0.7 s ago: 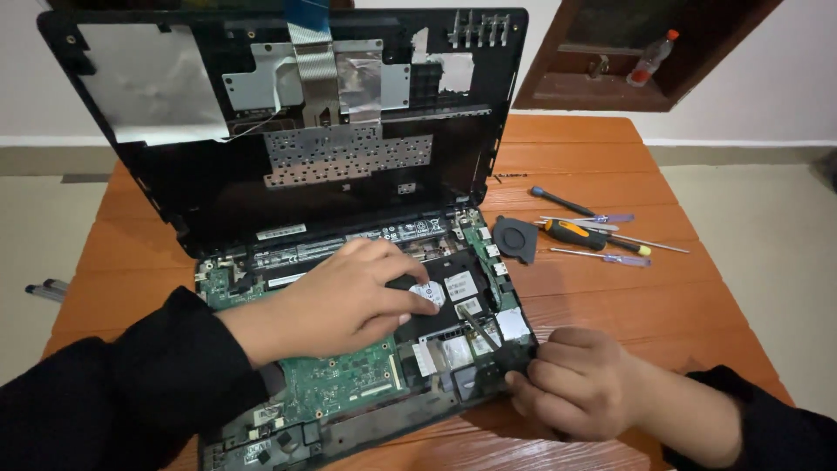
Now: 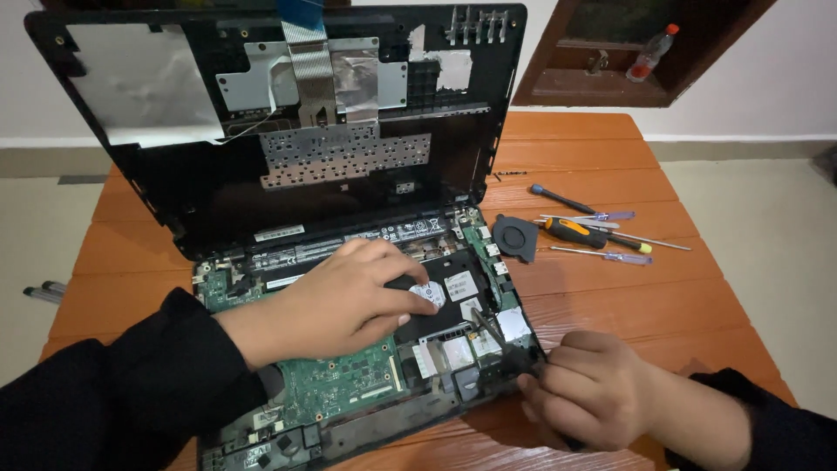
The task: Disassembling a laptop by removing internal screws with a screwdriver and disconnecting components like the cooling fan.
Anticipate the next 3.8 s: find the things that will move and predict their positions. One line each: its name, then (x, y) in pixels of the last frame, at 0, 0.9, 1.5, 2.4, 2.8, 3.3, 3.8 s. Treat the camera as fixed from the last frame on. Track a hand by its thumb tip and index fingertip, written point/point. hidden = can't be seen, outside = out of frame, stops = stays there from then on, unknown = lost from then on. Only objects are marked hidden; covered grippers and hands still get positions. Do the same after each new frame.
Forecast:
black-handled screwdriver: (515, 356) (491, 362) (488, 360) (486, 359) (480, 365) (485, 368) (477, 373)
right hand: (527, 400)/(529, 386) (504, 396)/(509, 394) (501, 395)/(508, 392) (497, 403)/(499, 387) (495, 412)/(493, 391) (499, 412)/(502, 396) (493, 424)/(493, 405)

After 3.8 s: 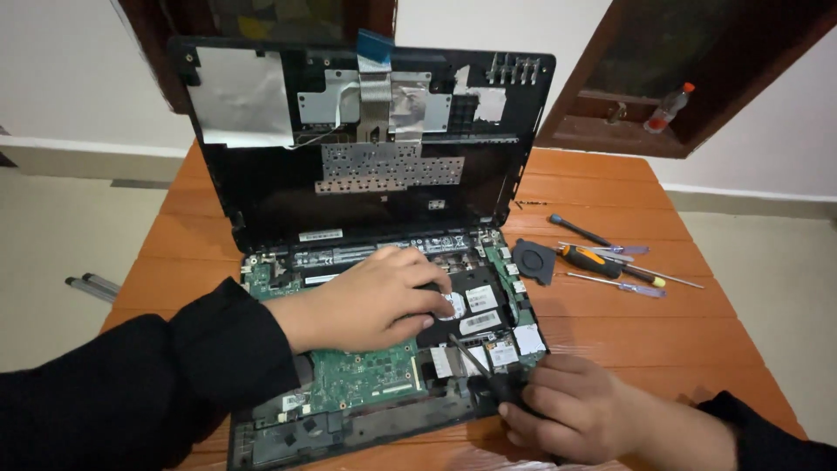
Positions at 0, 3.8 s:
black-handled screwdriver: (494, 381) (423, 385)
left hand: (430, 323)/(447, 319) (271, 43)/(275, 54)
right hand: (508, 431)/(509, 412) (467, 398)/(494, 392)

